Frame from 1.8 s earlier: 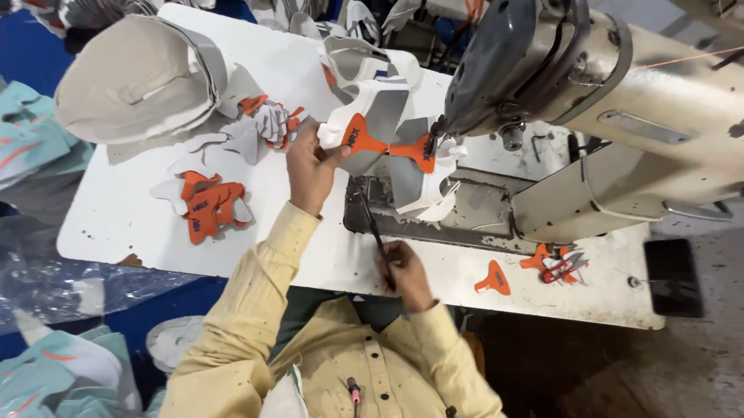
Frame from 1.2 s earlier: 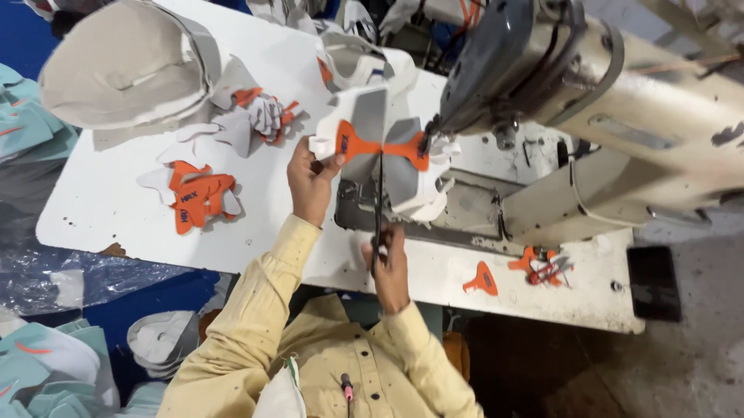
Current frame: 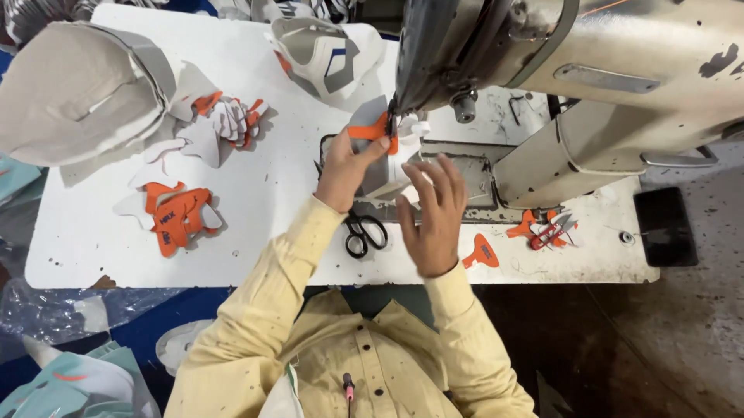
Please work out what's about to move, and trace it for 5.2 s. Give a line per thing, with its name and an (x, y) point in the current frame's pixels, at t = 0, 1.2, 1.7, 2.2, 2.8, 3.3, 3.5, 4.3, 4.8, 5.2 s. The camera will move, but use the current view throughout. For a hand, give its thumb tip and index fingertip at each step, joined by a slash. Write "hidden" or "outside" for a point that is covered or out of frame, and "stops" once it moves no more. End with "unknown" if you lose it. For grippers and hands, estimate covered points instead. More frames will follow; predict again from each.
white and grey shoe upper: (384, 151) (389, 152) (386, 149) (381, 154) (382, 158) (385, 150) (385, 140) (385, 118) (381, 130) (381, 130)
white and grey shoe upper: (87, 93) (87, 93) (87, 93) (87, 93) (87, 93) (87, 93) (87, 93) (87, 93) (87, 93) (97, 130)
left hand: (386, 140)/(389, 133) (377, 140)/(369, 127) (343, 138)/(329, 107) (361, 173)/(364, 141) (379, 202)/(374, 164) (387, 189)/(381, 152) (368, 172)/(371, 140) (365, 141)/(372, 119) (138, 119)/(78, 111) (65, 189)/(62, 198)
right hand: (404, 193)/(408, 172) (420, 163)/(412, 137) (420, 163)/(415, 138) (416, 179)/(409, 155) (429, 150)/(413, 142) (433, 133)/(413, 126) (435, 143)/(423, 139) (592, 185)/(637, 167) (543, 248)/(550, 228) (467, 243)/(459, 232)

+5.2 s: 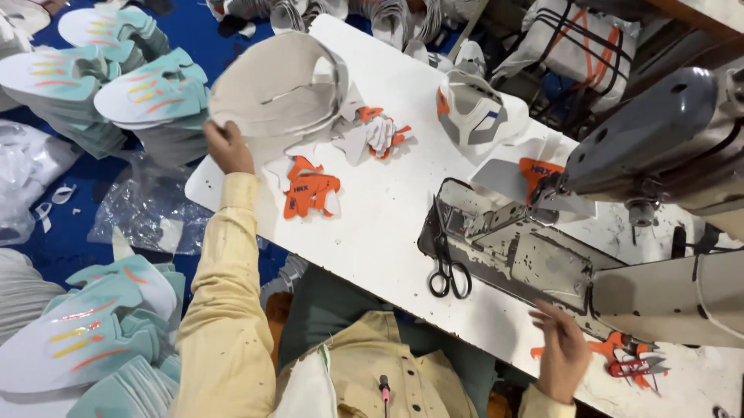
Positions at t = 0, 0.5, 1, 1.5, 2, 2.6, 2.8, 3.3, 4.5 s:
white and grey shoe upper: (279, 87) (226, 135) (458, 252) (479, 222) (476, 222) (468, 221) (468, 221) (473, 224) (469, 230)
left hand: (236, 120)/(229, 126) (183, 182)/(154, 183) (440, 263)/(431, 233) (491, 253)/(487, 224) (482, 255)/(475, 249) (467, 255)/(463, 253) (469, 255)/(459, 256) (467, 249)/(442, 255) (272, 173)/(271, 170)
right hand: (548, 320)/(544, 305) (460, 305)/(448, 293) (478, 300)/(505, 279) (520, 274)/(513, 256) (506, 269)/(506, 251) (502, 266)/(494, 247) (503, 268)/(491, 253) (488, 267)/(494, 260) (496, 263)/(498, 258)

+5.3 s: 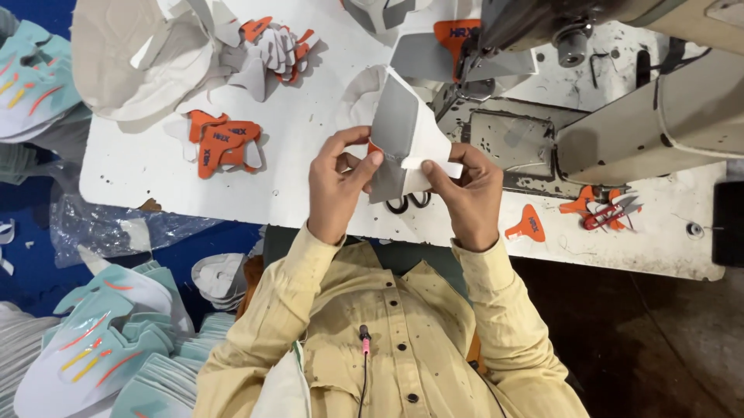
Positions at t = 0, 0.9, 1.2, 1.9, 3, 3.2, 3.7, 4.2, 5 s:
white and grey shoe upper: (401, 134) (404, 132) (401, 133) (399, 128) (395, 134) (390, 130) (417, 183) (474, 217) (459, 110)
orange HRX heel patch: (372, 151) (363, 161) (348, 170) (402, 158) (400, 165) (396, 165) (409, 210) (467, 229) (459, 112)
left hand: (380, 154)/(371, 132) (368, 170)/(376, 157) (348, 172)/(343, 151) (391, 160)/(387, 150) (399, 170)/(388, 151) (398, 174)/(398, 161) (410, 222)/(410, 187) (466, 241)/(462, 197) (457, 124)/(456, 60)
right hand: (427, 164)/(432, 156) (430, 160)/(434, 152) (431, 162)/(435, 151) (426, 161)/(431, 152) (419, 169)/(431, 154) (414, 171)/(426, 155) (461, 209)/(480, 170) (517, 256)/(476, 212) (522, 140)/(472, 92)

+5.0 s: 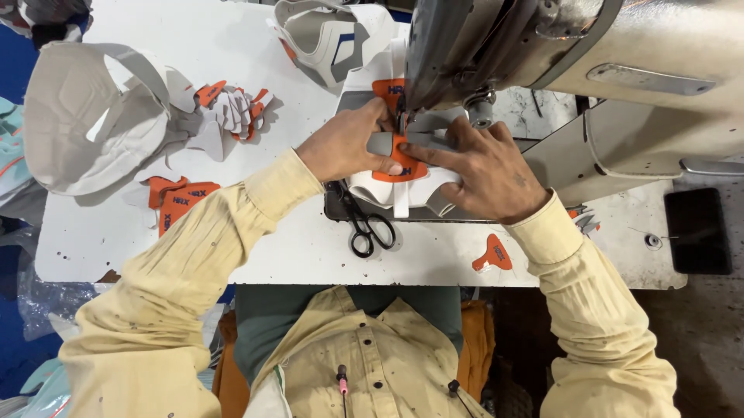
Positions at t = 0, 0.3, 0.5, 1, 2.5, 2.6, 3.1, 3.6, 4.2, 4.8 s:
black scissors: (360, 218) (360, 218) (360, 218) (360, 218) (360, 218) (360, 218) (360, 218) (360, 218) (360, 218) (350, 260)
white and grey shoe upper: (384, 87) (384, 87) (384, 87) (384, 87) (387, 45) (389, 44) (380, 48) (331, 130) (319, 128) (325, 147)
white and grey shoe upper: (401, 163) (398, 159) (399, 157) (402, 157) (393, 147) (394, 147) (388, 145) (400, 160) (398, 155) (406, 165)
orange HRX heel patch: (401, 165) (397, 162) (395, 160) (399, 150) (391, 114) (391, 116) (384, 109) (393, 151) (387, 137) (394, 147)
left hand: (400, 176)/(394, 116) (395, 170)/(388, 112) (391, 164)/(381, 115) (392, 154)/(381, 106) (383, 119)/(383, 79) (383, 121)/(375, 80) (380, 119)/(366, 79) (403, 175)/(377, 154) (393, 151)/(371, 142) (349, 196)/(324, 182)
right hand: (462, 186)/(409, 147) (455, 185)/(408, 144) (438, 190)/(414, 148) (452, 184)/(431, 158) (450, 156)/(429, 133) (451, 152)/(432, 134) (448, 149)/(430, 132) (455, 117)/(451, 116) (468, 118)/(469, 101) (349, 265)/(361, 232)

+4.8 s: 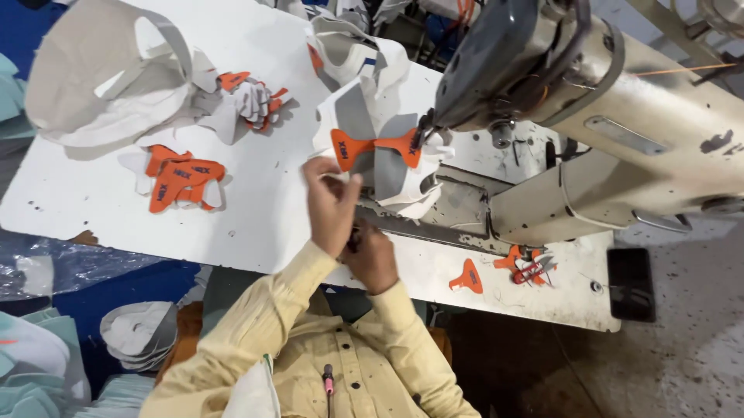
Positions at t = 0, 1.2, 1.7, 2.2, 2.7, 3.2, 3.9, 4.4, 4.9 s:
black scissors: (355, 236) (365, 212) (359, 222) stops
white and grey shoe upper: (349, 130) (332, 120) (358, 58) stops
white and grey shoe upper: (407, 166) (407, 166) (409, 150) (411, 149) (402, 148) (402, 149) (401, 157) (403, 158) (407, 156)
orange HRX heel patch: (403, 145) (403, 145) (408, 129) (404, 124) (395, 111) (396, 111) (397, 150) (403, 150) (407, 151)
left hand: (362, 178)/(339, 162) (315, 137)/(304, 119) (411, 142)/(409, 136) (412, 137)/(408, 123) (402, 120)/(398, 114) (399, 125)/(391, 117) (376, 169)/(375, 158) (384, 187)/(398, 156) (409, 189)/(411, 155)
right hand: (341, 250)/(358, 221) (359, 225)/(369, 220) (425, 193)/(444, 167) (416, 184)/(420, 162) (432, 175)/(426, 143) (432, 175)/(423, 143) (433, 189)/(448, 154) (445, 168)/(436, 151) (449, 147)/(437, 139)

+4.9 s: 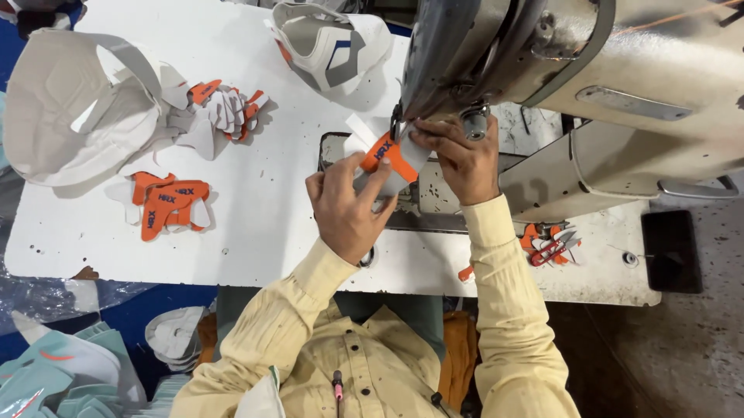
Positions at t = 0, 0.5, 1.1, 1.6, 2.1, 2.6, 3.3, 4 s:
white and grey shoe upper: (389, 157) (395, 138) (396, 124) stops
white and grey shoe upper: (84, 107) (84, 107) (84, 107) (84, 107) (65, 143) (347, 217) (355, 200) (345, 203)
orange HRX heel patch: (386, 154) (387, 133) (384, 113) (391, 112) stops
left hand: (392, 196)/(386, 162) (376, 177)/(381, 141) (363, 149)/(372, 127) (332, 146)/(331, 109) (18, 201)/outside (248, 198)/(224, 179) (382, 229)/(370, 202) (371, 237)/(360, 235)
right hand: (434, 142)/(418, 137) (436, 145)/(422, 134) (580, 175)/(579, 152) (622, 216)/(688, 196) (450, 259)/(443, 248) (411, 247)/(411, 223) (414, 235)/(403, 218) (401, 237)/(397, 216)

